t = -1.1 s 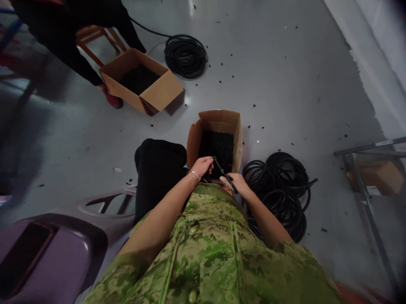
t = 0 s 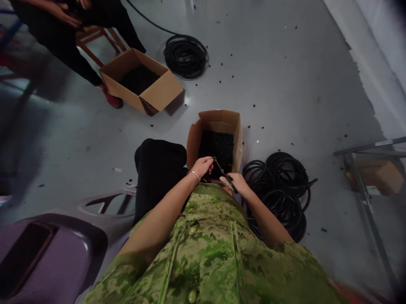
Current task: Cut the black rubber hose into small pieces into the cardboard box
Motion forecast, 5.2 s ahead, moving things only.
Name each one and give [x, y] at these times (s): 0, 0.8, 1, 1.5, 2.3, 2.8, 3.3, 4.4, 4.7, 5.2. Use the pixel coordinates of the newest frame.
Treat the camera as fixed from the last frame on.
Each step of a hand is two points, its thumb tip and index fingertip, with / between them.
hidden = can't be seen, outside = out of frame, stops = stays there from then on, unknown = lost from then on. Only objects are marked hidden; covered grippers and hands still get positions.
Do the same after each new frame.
black scissors: [225, 174] [224, 174] [225, 174] [225, 175] [224, 173] [224, 172] [224, 170] [225, 175] [223, 172] [214, 179]
black rubber hose: [209, 171] [209, 170] [209, 171] [209, 171] [208, 169] [209, 170] [209, 169] [207, 167] [196, 159] [175, 146]
left hand: [215, 159]/[217, 161] [215, 159]/[216, 161] [216, 159]/[217, 161] [215, 161]/[216, 163] [215, 157]/[212, 160] [216, 158]/[213, 161] [216, 160]/[214, 162] [211, 151]/[210, 155] [195, 136]/[198, 137] [176, 114]/[182, 119]
right hand: [219, 177]/[226, 185] [220, 177]/[227, 184] [220, 177]/[227, 184] [219, 178]/[227, 186] [218, 174]/[221, 182] [218, 173]/[221, 180] [217, 171]/[223, 179] [219, 177]/[224, 186] [217, 176]/[222, 182] [207, 183]/[214, 186]

